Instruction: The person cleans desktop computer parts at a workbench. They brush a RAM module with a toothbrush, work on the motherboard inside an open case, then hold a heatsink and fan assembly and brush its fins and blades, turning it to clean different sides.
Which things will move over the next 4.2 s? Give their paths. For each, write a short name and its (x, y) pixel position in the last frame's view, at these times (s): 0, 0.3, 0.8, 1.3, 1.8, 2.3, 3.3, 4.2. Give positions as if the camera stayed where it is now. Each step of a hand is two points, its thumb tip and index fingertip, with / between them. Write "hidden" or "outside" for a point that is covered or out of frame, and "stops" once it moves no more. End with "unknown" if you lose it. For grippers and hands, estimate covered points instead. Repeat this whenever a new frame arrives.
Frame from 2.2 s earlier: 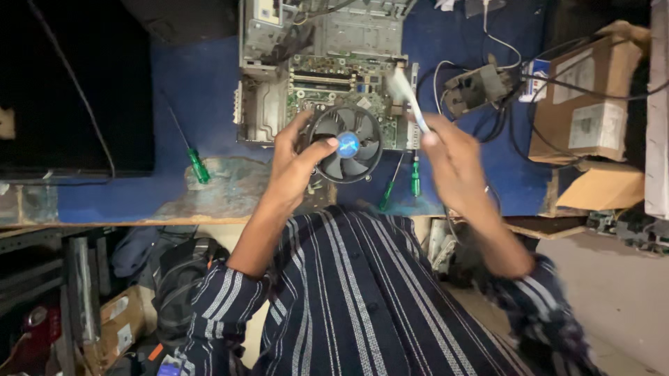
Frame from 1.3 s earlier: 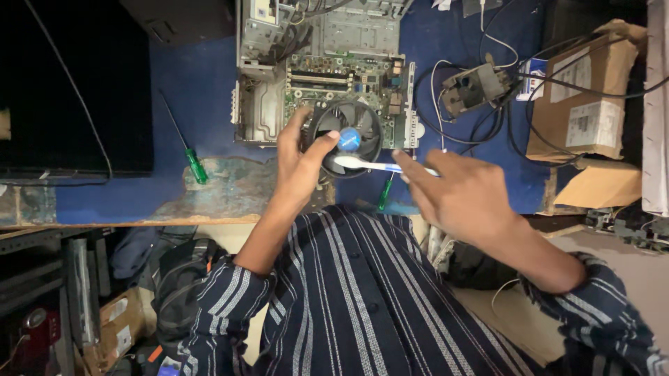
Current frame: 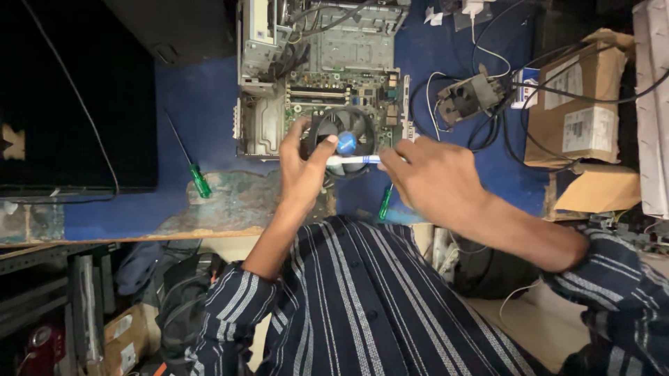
white and blue toothbrush: (373, 160) (368, 164) (378, 153) (377, 172) (367, 170) (372, 152) (391, 128) (385, 167)
right hand: (390, 171)/(391, 161) (397, 180)/(384, 154) (394, 159)/(405, 155) (382, 178)/(386, 175) (388, 180)/(390, 174) (401, 169)/(395, 150) (372, 150)/(375, 132) (419, 188)/(389, 154)

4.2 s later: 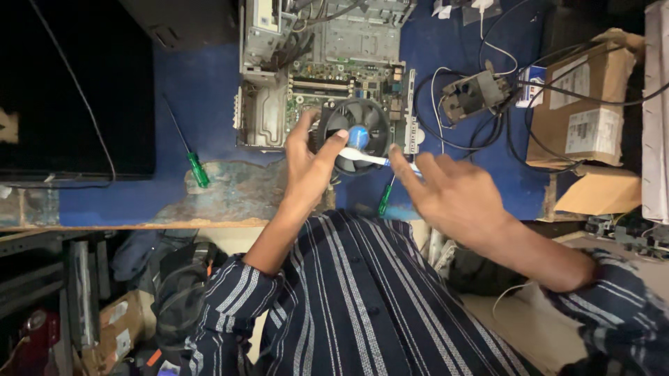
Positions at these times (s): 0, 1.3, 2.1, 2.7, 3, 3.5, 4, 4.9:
white and blue toothbrush: (389, 163) (380, 155) (386, 171) (385, 162) (383, 158) (394, 159) (371, 162) (396, 121)
left hand: (344, 134)/(335, 117) (338, 130)/(327, 107) (340, 131)/(331, 110) (343, 136)/(336, 119) (347, 134)/(340, 113) (342, 128)/(335, 109) (339, 134)/(329, 115) (330, 132)/(314, 107)
right hand: (422, 185)/(394, 150) (408, 176)/(392, 148) (398, 182)/(391, 162) (396, 174)/(386, 162) (410, 179)/(399, 158) (405, 168)/(407, 160) (390, 175)/(392, 162) (369, 148)/(376, 115)

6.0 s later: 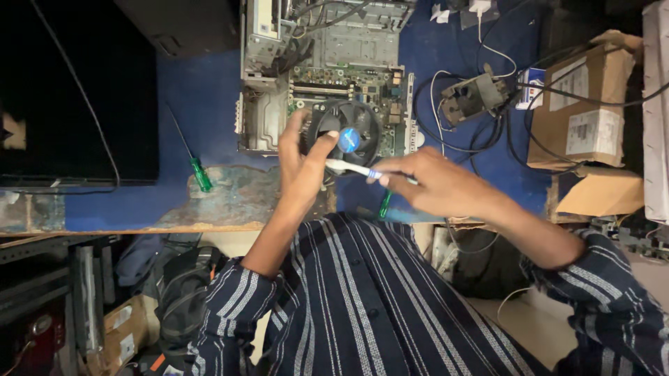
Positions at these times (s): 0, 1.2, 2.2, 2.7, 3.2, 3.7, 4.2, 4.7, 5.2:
white and blue toothbrush: (375, 174) (375, 160) (369, 167) (405, 118) (390, 121) (381, 170) (370, 178) (370, 163) (367, 163)
left hand: (332, 133)/(319, 112) (330, 133)/(321, 115) (332, 133)/(326, 111) (326, 132)/(317, 109) (326, 133)/(323, 112) (328, 132)/(322, 118) (325, 134)/(316, 117) (319, 131)/(309, 120) (325, 133)/(315, 115)
right hand: (387, 180)/(375, 173) (404, 181)/(383, 146) (379, 171)/(372, 172) (375, 152)/(389, 107) (366, 152)/(373, 107) (400, 186)/(382, 153) (390, 197)/(378, 172) (405, 191)/(379, 152) (384, 182)/(378, 164)

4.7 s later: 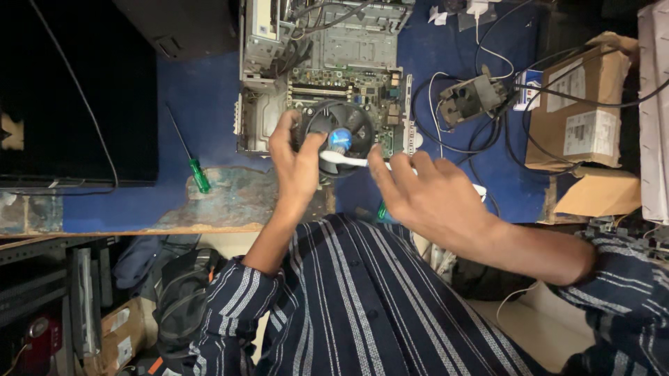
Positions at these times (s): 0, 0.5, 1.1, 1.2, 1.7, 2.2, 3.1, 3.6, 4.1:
white and blue toothbrush: (370, 163) (367, 163) (368, 167) (367, 159) (373, 167) (360, 158) (422, 121) (390, 132) (377, 170)
left hand: (319, 132)/(309, 121) (325, 133)/(314, 116) (327, 129)/(319, 111) (328, 128)/(322, 114) (319, 123)/(314, 105) (317, 128)/(311, 111) (319, 134)/(318, 123) (322, 139)/(325, 131) (328, 133)/(322, 130)
right hand: (405, 190)/(379, 152) (384, 182)/(378, 164) (376, 174)/(375, 178) (378, 169)/(382, 168) (383, 175)/(386, 174) (382, 177)/(376, 155) (386, 151)/(393, 128) (365, 153)/(370, 129) (396, 187)/(378, 155)

